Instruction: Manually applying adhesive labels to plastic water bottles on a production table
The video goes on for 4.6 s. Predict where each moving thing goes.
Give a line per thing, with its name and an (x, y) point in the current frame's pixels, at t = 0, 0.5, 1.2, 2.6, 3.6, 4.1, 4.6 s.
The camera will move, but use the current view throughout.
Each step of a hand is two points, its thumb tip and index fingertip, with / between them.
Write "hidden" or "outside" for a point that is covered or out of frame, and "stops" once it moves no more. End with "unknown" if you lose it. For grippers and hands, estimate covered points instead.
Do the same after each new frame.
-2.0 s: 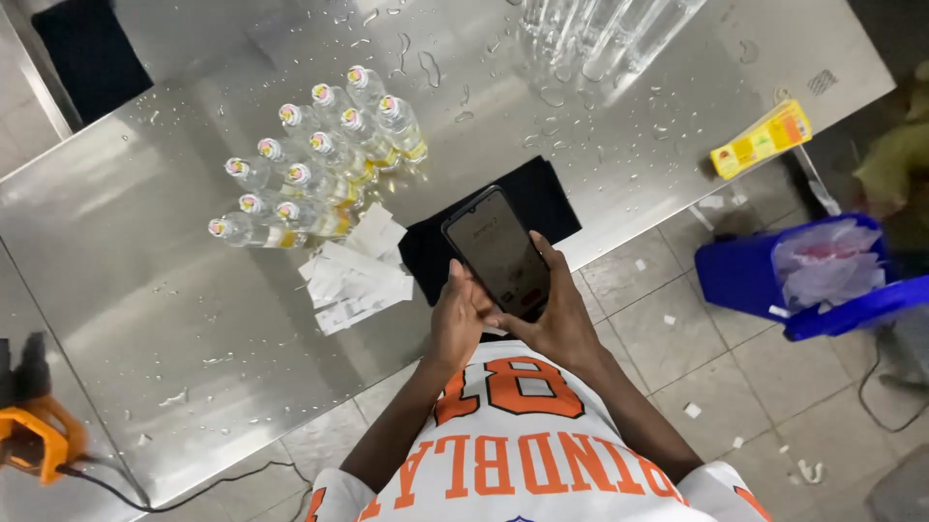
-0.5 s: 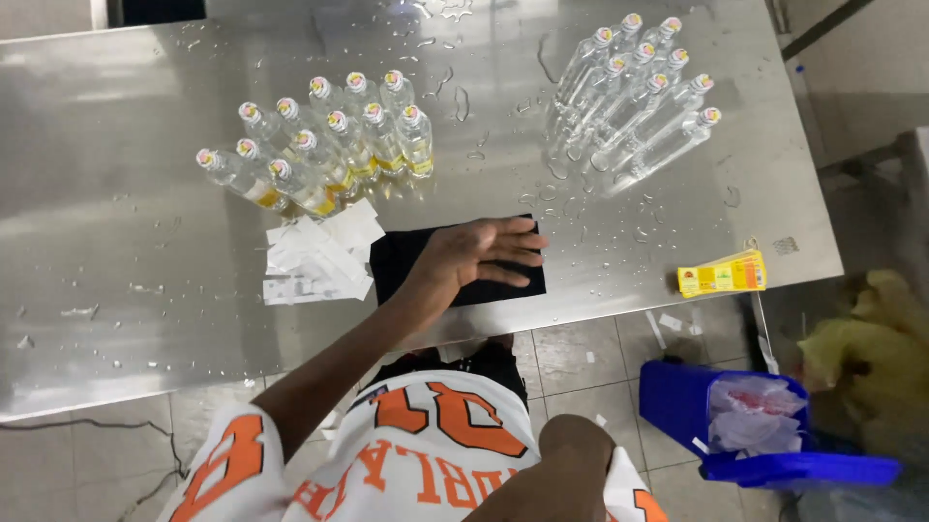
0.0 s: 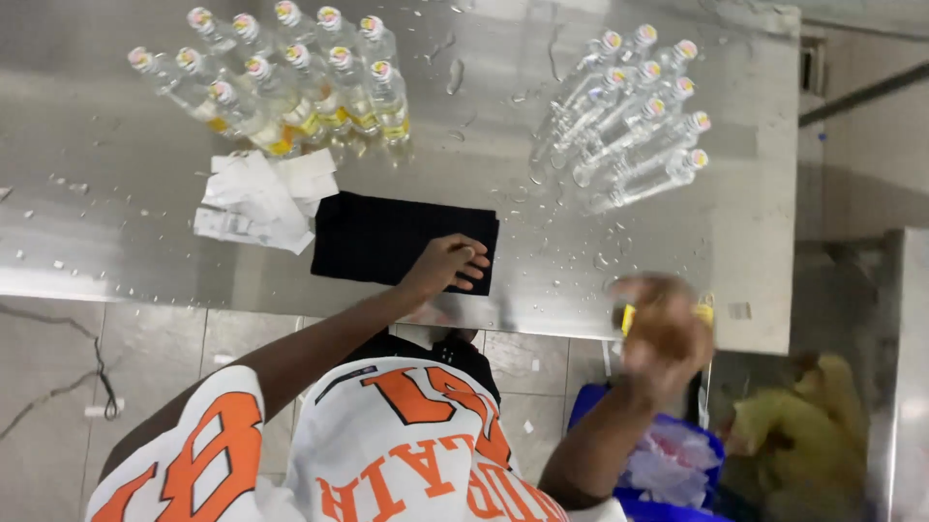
clear plastic water bottle: (650, 180) (646, 186) (420, 236) (408, 234) stops
yellow adhesive label: hidden hidden hidden (605, 353) (384, 286) (310, 254) (315, 253)
left hand: (474, 252)/(485, 251) (413, 270)/(423, 258) (372, 257)/(376, 242) (578, 345)/(578, 318) (372, 271)/(384, 252) (278, 223)/(292, 204) (296, 235)/(297, 198)
right hand: (618, 357)/(672, 316) (630, 188)/(681, 174) (437, 237)/(453, 239) (635, 349)/(640, 341) (371, 275)/(382, 256) (342, 265)/(342, 261) (335, 235)/(337, 229)

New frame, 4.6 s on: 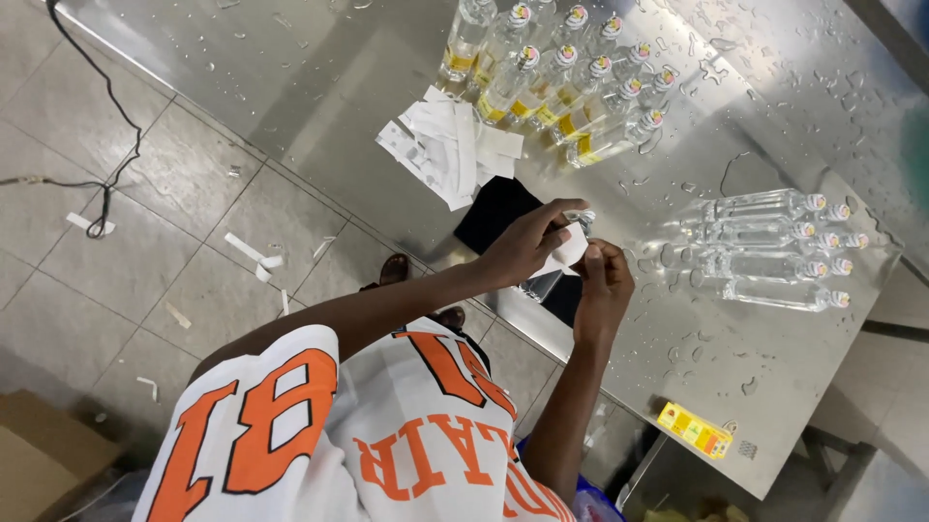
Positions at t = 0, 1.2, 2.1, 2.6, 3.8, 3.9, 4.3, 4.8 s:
clear plastic water bottle: (549, 273) (549, 273) (549, 273) (549, 273) (549, 273) (549, 273) (572, 259) (580, 262)
yellow adhesive label: (563, 249) (632, 275) (583, 267) (550, 272) (545, 277) (547, 275) (565, 291) (597, 301)
white label backing strip: (555, 257) (465, 159) (443, 145) stops
left hand: (563, 229)/(583, 201) (428, 134)/(432, 130) (572, 269)/(564, 271) (535, 271)/(523, 270) (529, 275)/(522, 276) (529, 276)/(522, 278) (540, 279)/(515, 271) (618, 238)/(567, 215)
right hand: (594, 247)/(586, 239) (673, 306)/(671, 298) (610, 303)/(581, 294) (567, 279)/(568, 285) (559, 282)/(561, 288) (557, 283)/(562, 288) (570, 297)/(586, 298) (596, 321)/(644, 315)

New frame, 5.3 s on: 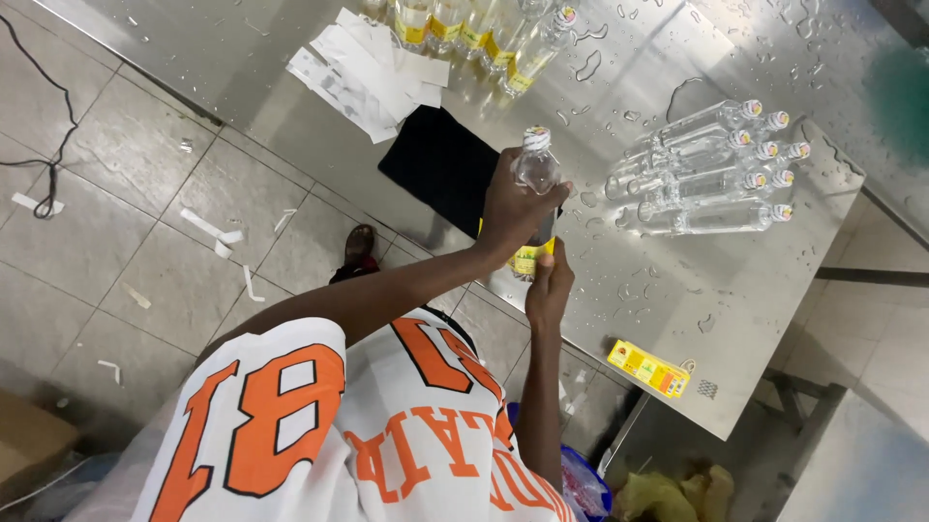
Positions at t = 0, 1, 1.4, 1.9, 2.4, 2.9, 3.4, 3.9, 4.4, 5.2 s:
clear plastic water bottle: (534, 206) (560, 192) (555, 138) (560, 99) (570, 34) (566, 43) (562, 52) stops
clear plastic water bottle: (681, 160) (681, 160) (681, 160) (681, 160) (681, 160) (681, 160) (658, 159) (562, 220) (484, 165) (501, 176)
yellow adhesive label: (528, 257) (517, 189) (506, 139) (519, 100) hidden hidden hidden hidden hidden hidden
left hand: (570, 187)/(537, 157) (514, 213)/(537, 165) (503, 179)/(531, 137) (505, 139)/(527, 98) (470, 208)/(485, 194) (532, 228)/(537, 232) (517, 239)/(525, 244) (499, 277)/(508, 285) (487, 241)/(490, 247) (602, 245)/(600, 241)
right hand: (550, 254)/(540, 228) (528, 185)/(570, 180) (514, 143)/(553, 123) (526, 104)/(558, 71) (546, 43)/(584, 24) (699, 172)/(741, 179) (664, 144)/(708, 150) (584, 171)/(610, 179) (481, 150)/(513, 156) (616, 258)/(593, 262)

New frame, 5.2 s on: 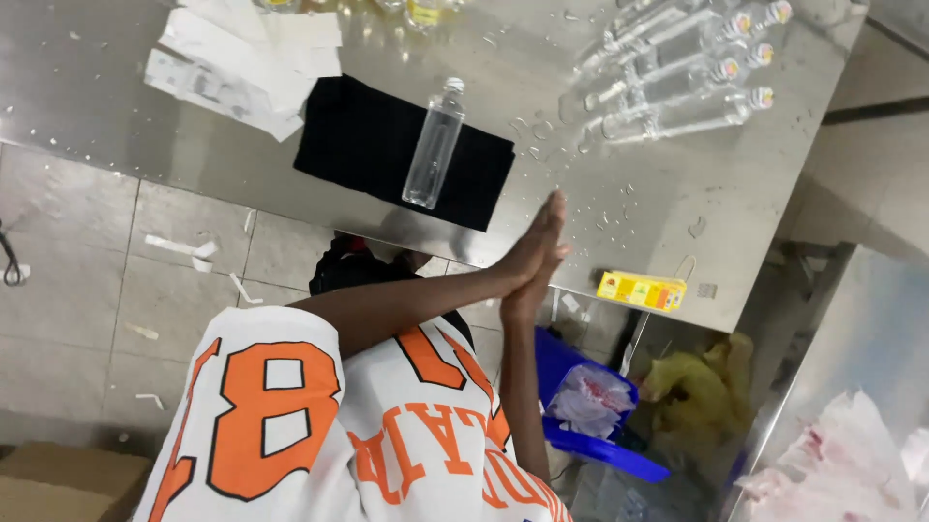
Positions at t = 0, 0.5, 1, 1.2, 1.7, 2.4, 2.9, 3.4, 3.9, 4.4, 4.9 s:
yellow adhesive label: (640, 291) (640, 291) (643, 290) (646, 294) (590, 296) (503, 239) (453, 193) (406, 193) (464, 152) (449, 151) (461, 128)
white label backing strip: hidden hidden hidden hidden hidden hidden (450, 196) (401, 198) (457, 159) (434, 153) (302, 64)
left hand: (552, 206)/(555, 191) (605, 263)/(601, 250) (571, 278)/(577, 275) (575, 283)/(581, 279) (599, 265)/(603, 252) (488, 208)/(499, 198) (422, 153)/(434, 140) (402, 144)/(416, 96) (434, 160)/(451, 144) (412, 134)/(430, 126) (221, 43)/(227, 35)
right hand: (562, 230)/(549, 223) (616, 314)/(623, 292) (614, 299)/(622, 290) (620, 301)/(634, 297) (616, 276)/(638, 260) (496, 216)/(503, 207) (484, 181)/(484, 176) (435, 146)/(427, 143) (470, 163)/(470, 157) (449, 159)/(445, 156) (508, 155)/(508, 145)

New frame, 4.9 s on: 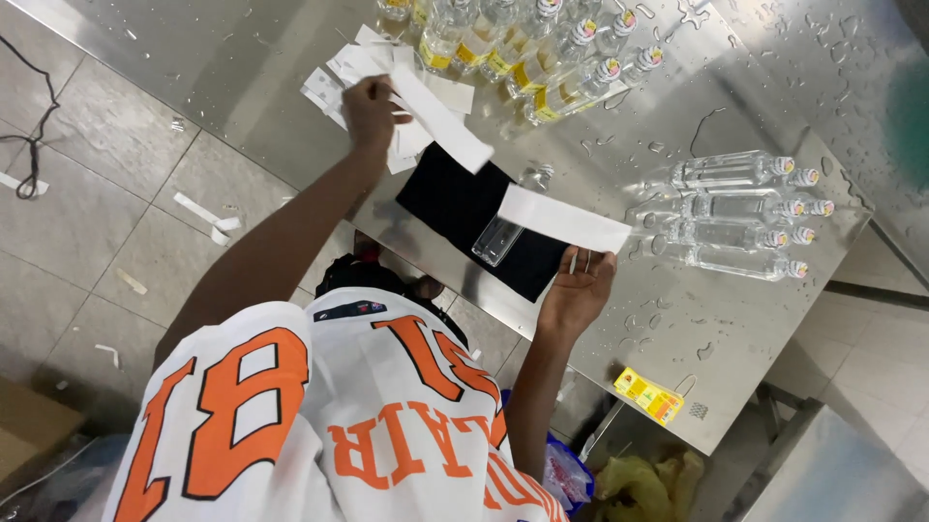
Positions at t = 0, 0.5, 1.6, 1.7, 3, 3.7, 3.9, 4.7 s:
yellow adhesive label: (565, 219) (592, 243) (581, 266) (578, 265) (578, 263) (511, 240) (504, 241) (499, 236)
white label backing strip: (440, 119) (395, 109) stops
left hand: (388, 85)/(393, 79) (579, 223)/(593, 216) (595, 237)/(602, 239) (592, 234)/(598, 237) (549, 276)/(567, 257) (495, 224)/(485, 223) (488, 223)/(476, 224) (485, 217)/(472, 219)
right hand: (609, 258)/(608, 248) (611, 268)/(618, 245) (600, 274)/(605, 246) (597, 273)/(602, 245) (604, 287)/(616, 268) (543, 276)/(520, 270) (537, 262)/(526, 263) (533, 253)/(528, 259)

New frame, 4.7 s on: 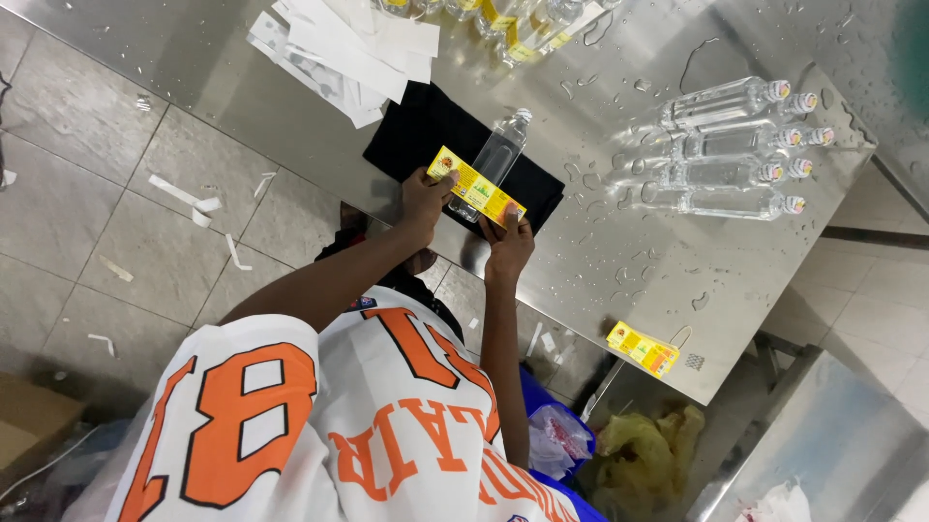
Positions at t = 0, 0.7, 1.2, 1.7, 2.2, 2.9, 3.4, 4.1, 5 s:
clear plastic water bottle: (489, 165) (489, 165) (498, 165) (503, 166) (507, 177) (518, 174) (588, 218) (571, 216) (557, 116)
yellow adhesive label: (476, 188) (474, 190) (483, 183) (515, 208) (518, 221) (501, 214) (536, 170) (531, 204) (518, 122)
left hand: (460, 168)/(447, 173) (457, 175)/(444, 180) (472, 174)/(455, 177) (536, 147)/(510, 132) (537, 163)/(506, 137) (558, 165)/(519, 129) (590, 244)/(602, 179) (533, 217)/(555, 177) (509, 158)/(515, 103)
right hand: (512, 202)/(508, 211) (505, 201)/(502, 210) (492, 202)/(526, 215) (513, 225)/(567, 216) (544, 215)/(545, 213) (539, 214)/(554, 188) (569, 206)/(585, 186) (539, 216)/(585, 192) (534, 122)/(578, 96)

